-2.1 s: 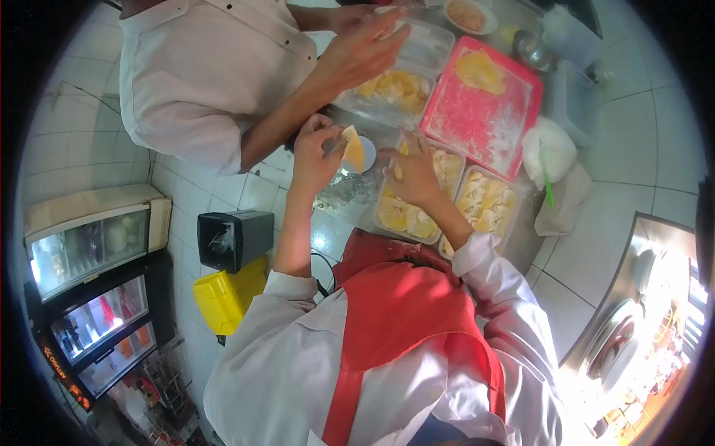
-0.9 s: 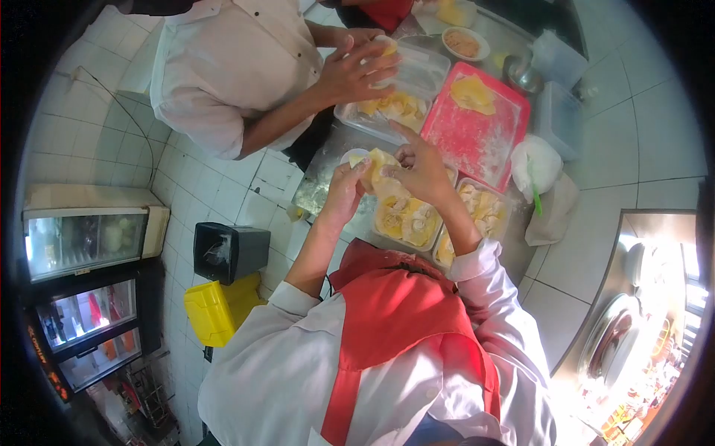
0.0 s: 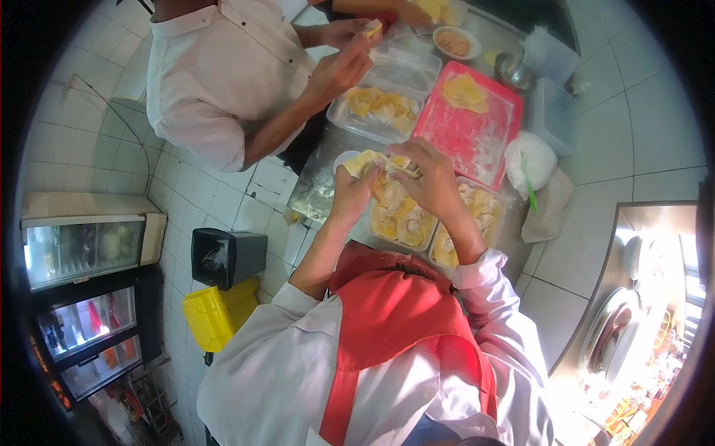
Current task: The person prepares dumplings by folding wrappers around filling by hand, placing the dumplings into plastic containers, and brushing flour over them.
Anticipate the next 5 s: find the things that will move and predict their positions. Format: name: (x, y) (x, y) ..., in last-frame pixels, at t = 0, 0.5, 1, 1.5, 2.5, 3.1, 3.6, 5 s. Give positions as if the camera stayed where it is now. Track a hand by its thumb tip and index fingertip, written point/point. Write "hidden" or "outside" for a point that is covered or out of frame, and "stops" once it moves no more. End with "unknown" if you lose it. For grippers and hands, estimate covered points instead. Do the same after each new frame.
yellow dumpling wrapper: (380, 173) (378, 170) (380, 171) (389, 173) (406, 168) hidden hidden hidden
yellow dumpling wrapper: hidden hidden hidden hidden hidden (475, 93) (464, 86) (364, 183)
left hand: (380, 163)/(384, 158) (384, 167)/(388, 163) (383, 163)/(386, 161) (393, 181)/(395, 172) (403, 189)/(394, 169) (386, 181)/(378, 166) (395, 171)/(392, 158) (352, 172)/(352, 158)
right hand: (397, 171)/(395, 143) (400, 174)/(392, 141) (414, 170)/(403, 155) (407, 171)/(419, 134) (427, 162)/(423, 149) (469, 106)/(468, 96) (450, 109)/(460, 101) (380, 184)/(392, 128)

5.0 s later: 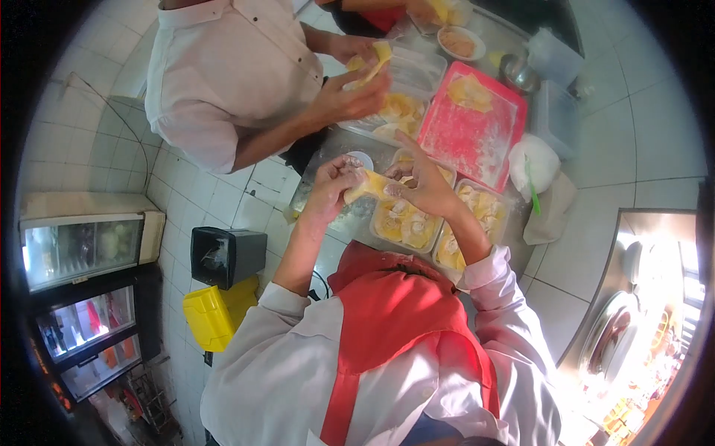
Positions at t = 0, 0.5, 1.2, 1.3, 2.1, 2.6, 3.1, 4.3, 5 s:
yellow dumpling wrapper: (371, 186) (398, 196) (400, 175) (398, 177) (407, 195) (417, 211) (413, 179) hidden hidden
left hand: (359, 176)/(359, 161) (386, 170)/(393, 173) (403, 177)/(402, 180) (402, 174)/(402, 173) (403, 196)/(405, 190) (418, 208)/(414, 186) (405, 202)/(395, 171) (475, 104)/(473, 102) (468, 92)/(466, 91)
right hand: (388, 188)/(400, 131) (408, 187)/(416, 143) (414, 186)/(410, 152) (417, 182)/(418, 150) (420, 189)/(429, 144) (430, 201)/(432, 178) (430, 168)/(428, 157) (372, 177)/(375, 154) (502, 153)/(515, 140)

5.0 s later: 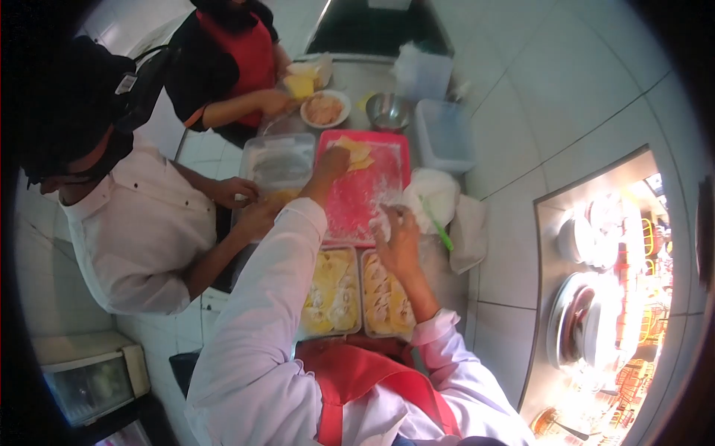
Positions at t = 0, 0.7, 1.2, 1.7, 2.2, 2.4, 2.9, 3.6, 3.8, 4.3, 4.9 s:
yellow dumpling wrapper: (353, 153) (381, 212) (343, 302) (312, 329) (298, 350) (305, 350) (342, 340) (322, 275) hidden hidden hidden
left hand: (345, 157)/(343, 157) (375, 204)/(373, 208) (340, 293)/(348, 293) (323, 323)/(323, 325) (301, 342)/(303, 339) (304, 345)/(303, 343) (337, 334)/(329, 319) (325, 291)/(315, 274) (300, 293)/(292, 280) (345, 185)/(343, 180) (359, 175)/(355, 174)
right hand: (378, 223)/(387, 203) (385, 212)/(407, 185) (356, 297)/(361, 258) (335, 334)/(325, 314) (325, 346)/(307, 341) (319, 345)/(312, 311) (343, 322)/(341, 302) (333, 268)/(326, 254) (301, 286)/(290, 269) (304, 289)/(301, 267) (384, 227)/(395, 207)

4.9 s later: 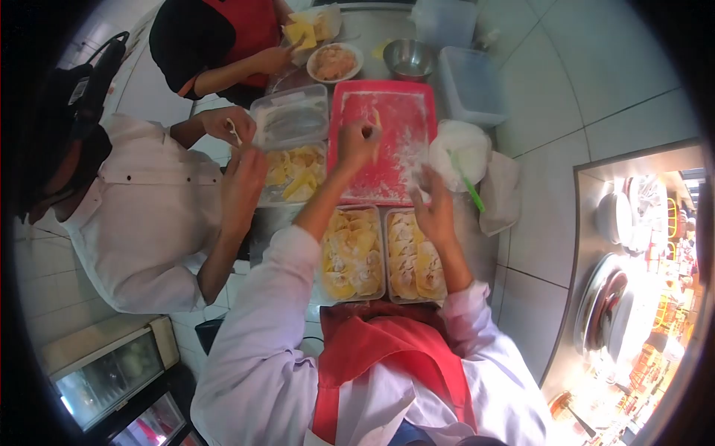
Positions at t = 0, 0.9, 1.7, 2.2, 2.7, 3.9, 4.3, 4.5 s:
yellow dumpling wrapper: (374, 124) (381, 258) (381, 260) (380, 265) (384, 272) (344, 258) hidden hidden
left hand: (379, 128)/(374, 126) (373, 240)/(383, 232) (385, 257)/(387, 248) (386, 256)/(387, 251) (384, 267)/(384, 261) (341, 273)/(321, 257) (316, 249)/(304, 241) (339, 207)/(333, 201)
right hand: (409, 187)/(421, 164) (390, 251)/(395, 209) (403, 268)/(406, 242) (416, 259)/(409, 250) (396, 261)/(406, 220) (358, 247)/(350, 236) (303, 262)/(297, 246) (296, 261)/(291, 240)

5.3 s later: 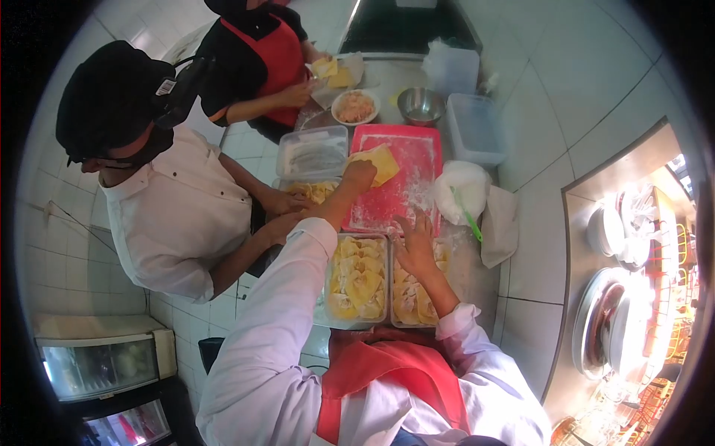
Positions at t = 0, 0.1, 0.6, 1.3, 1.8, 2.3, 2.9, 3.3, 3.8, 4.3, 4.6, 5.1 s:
yellow dumpling wrapper: (378, 165) (377, 165) (379, 186) (360, 270) (352, 278) (356, 293) (360, 313) (354, 290) (363, 285) hidden hidden hidden
left hand: (368, 175)/(368, 172) (367, 173)/(364, 172) (383, 200)/(386, 206) (372, 268)/(375, 264) (360, 273)/(360, 265) (359, 293)/(360, 283) (359, 313)/(343, 292) (352, 293)/(343, 279) (354, 280)/(350, 275) (346, 271)/(337, 266) (307, 263)/(299, 260) (364, 189)/(363, 182)
right hand: (393, 230)/(397, 212) (394, 227)/(399, 208) (394, 206)/(410, 178) (384, 279)/(375, 255) (384, 273)/(382, 255) (374, 283)/(374, 249) (367, 299)/(360, 280) (363, 284)/(356, 270) (376, 287)/(369, 272) (361, 290)/(356, 274) (310, 279)/(305, 261) (345, 275)/(343, 253)

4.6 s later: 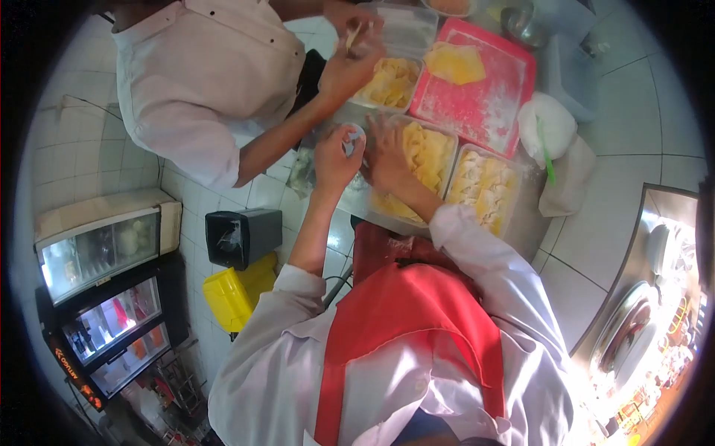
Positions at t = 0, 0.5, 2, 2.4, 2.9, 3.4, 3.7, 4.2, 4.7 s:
yellow dumpling wrapper: (455, 62) (457, 61) (472, 193) (469, 194) (473, 186) (468, 182) stops
left hand: (367, 137)/(357, 131) (448, 80)/(449, 73) (474, 166)/(480, 163) (484, 185)/(484, 183) (489, 188)/(490, 183) (483, 178)/(484, 177) (481, 176)/(480, 175) (481, 169)/(482, 167) (484, 169)/(482, 168)
right hand: (360, 158)/(359, 136) (408, 163)/(412, 137) (497, 193)/(508, 159) (491, 199)/(509, 168) (498, 201)/(516, 176) (501, 195)/(520, 176) (512, 191)/(531, 177) (503, 198)/(524, 183) (490, 202)/(502, 190)

